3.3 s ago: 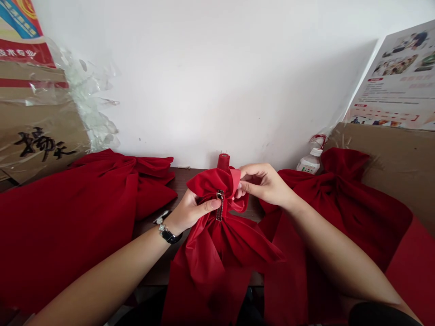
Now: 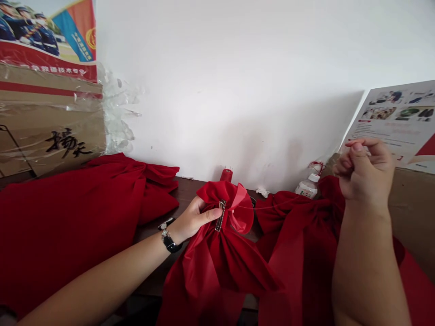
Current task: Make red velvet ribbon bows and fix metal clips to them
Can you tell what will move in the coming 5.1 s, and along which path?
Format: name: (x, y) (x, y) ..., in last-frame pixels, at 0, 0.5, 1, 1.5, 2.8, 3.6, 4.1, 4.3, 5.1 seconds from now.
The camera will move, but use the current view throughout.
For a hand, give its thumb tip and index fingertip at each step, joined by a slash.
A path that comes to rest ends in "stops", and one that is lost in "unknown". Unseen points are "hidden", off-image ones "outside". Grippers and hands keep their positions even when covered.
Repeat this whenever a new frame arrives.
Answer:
red velvet bow with metal clip: (220, 232) (219, 242) (217, 224) (218, 226) (218, 228) (217, 230) (217, 231) (216, 231) (219, 230)
sewing needle with red thread: (349, 145) (322, 156) (288, 158) (245, 195) (238, 198) (236, 201) (235, 203) (235, 203) (235, 207)
left hand: (221, 211)/(225, 200) (223, 223)/(226, 210) (219, 201)/(221, 193) (223, 205)/(223, 200) (222, 208)/(221, 196) (217, 207)/(227, 209) (218, 208)/(229, 214) (219, 208)/(229, 216) (221, 205)/(226, 199)
right hand: (349, 148)/(357, 149) (321, 153)/(325, 157) (295, 166)/(289, 159) (250, 214)/(242, 210) (236, 198)/(228, 201) (237, 205)/(236, 207) (236, 206)/(234, 209) (234, 204)/(234, 209) (237, 206)/(239, 212)

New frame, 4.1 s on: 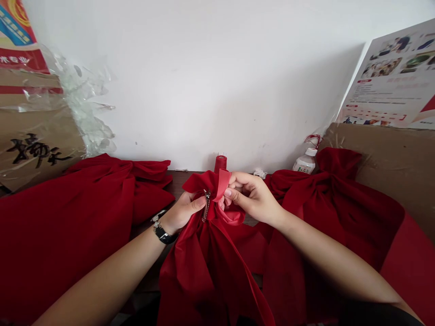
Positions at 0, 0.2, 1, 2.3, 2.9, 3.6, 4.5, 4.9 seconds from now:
left hand: (208, 199)/(222, 203) (208, 199)/(222, 204) (211, 195)/(218, 188) (215, 197)/(218, 183) (212, 200)/(217, 188) (210, 202)/(221, 188) (210, 200)/(222, 193) (210, 191)/(215, 185)
right hand: (225, 195)/(225, 198) (223, 193)/(226, 197) (229, 193)/(231, 200) (230, 194)/(230, 197) (226, 196)/(232, 201) (227, 197)/(233, 205) (228, 196)/(226, 199) (232, 190)/(233, 199)

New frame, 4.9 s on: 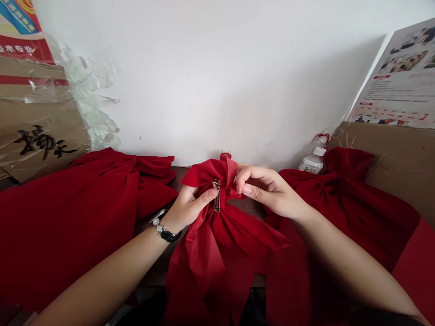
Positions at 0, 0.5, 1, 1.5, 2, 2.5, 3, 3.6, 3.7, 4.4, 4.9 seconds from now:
left hand: (217, 188)/(220, 182) (221, 193)/(227, 184) (214, 191)/(218, 184) (214, 192)/(220, 181) (216, 194)/(219, 183) (212, 195)/(219, 182) (212, 197)/(224, 184) (215, 195)/(225, 188) (215, 193)/(225, 185) (221, 189)/(218, 172) (228, 194)/(223, 183)
right hand: (240, 188)/(241, 196) (238, 182)/(239, 189) (242, 186)/(241, 191) (231, 184)/(232, 190) (233, 187)/(225, 190) (232, 187)/(229, 188) (230, 191)/(228, 196) (230, 189)/(231, 194) (230, 188)/(231, 193) (237, 189)/(235, 192) (234, 191)/(229, 189)

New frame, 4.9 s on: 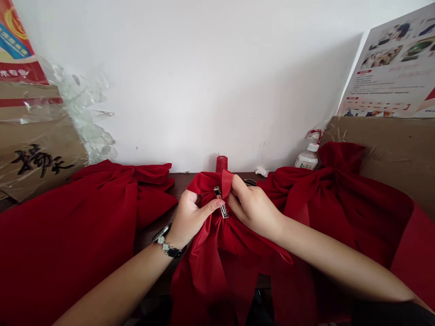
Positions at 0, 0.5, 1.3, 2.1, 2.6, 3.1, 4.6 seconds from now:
left hand: (224, 198)/(219, 187) (222, 199)/(217, 191) (222, 198)/(218, 190) (225, 203)/(221, 197) (225, 206)/(223, 201) (223, 202)/(220, 194) (222, 210)/(217, 199)
right hand: (230, 194)/(226, 193) (231, 193)/(231, 200) (224, 195)/(230, 201) (227, 194)/(226, 200) (228, 199)/(228, 206) (234, 204)/(235, 202) (241, 204)/(238, 212)

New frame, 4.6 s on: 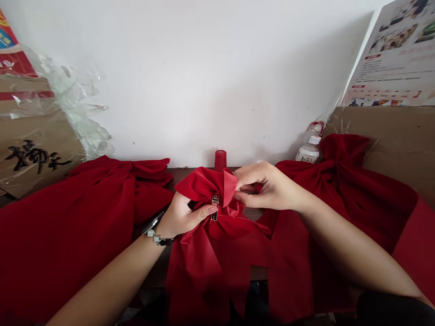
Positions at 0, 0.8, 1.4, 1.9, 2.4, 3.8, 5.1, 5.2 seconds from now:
red velvet bow with metal clip: (213, 222) (211, 221) (214, 222) (208, 221) (203, 226) (206, 233) (209, 225) (209, 225)
sewing needle with red thread: (234, 192) (231, 188) (234, 192) (226, 187) (222, 195) (224, 204) (231, 190) (231, 190)
left hand: (218, 204)/(213, 193) (216, 202)/(213, 190) (222, 207)/(219, 198) (202, 184)/(208, 187) (206, 187)/(200, 195) (214, 196)/(218, 192) (221, 212)/(225, 192) (220, 212)/(225, 188)
right hand: (237, 198)/(234, 206) (232, 191)/(231, 201) (239, 195)/(237, 207) (227, 189)/(228, 200) (223, 197)/(222, 206) (231, 205)/(235, 219) (230, 190)/(233, 204) (229, 190)/(232, 203)

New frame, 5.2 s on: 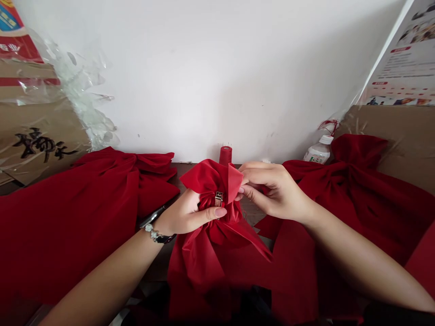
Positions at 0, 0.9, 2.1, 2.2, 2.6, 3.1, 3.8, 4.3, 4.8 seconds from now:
red velvet bow with metal clip: (215, 223) (214, 218) (215, 220) (215, 220) (213, 219) (213, 208) (213, 208) (211, 214) (213, 220)
sewing needle with red thread: (240, 187) (237, 186) (238, 189) (237, 189) (235, 185) (236, 173) (292, 117) (294, 133) (291, 131)
left hand: (227, 210)/(232, 186) (226, 203)/(226, 190) (228, 204)/(220, 211) (228, 204)/(218, 211) (225, 202)/(229, 184) (222, 190)/(217, 187) (220, 188)/(218, 177) (218, 200)/(218, 184) (222, 211)/(214, 195)
right hand: (238, 187)/(241, 202) (240, 189)/(236, 200) (235, 188)/(238, 200) (236, 188)/(239, 200) (235, 188)/(235, 197) (240, 174)/(240, 180) (293, 122)/(297, 124) (291, 131)/(297, 133) (287, 132)/(292, 133)

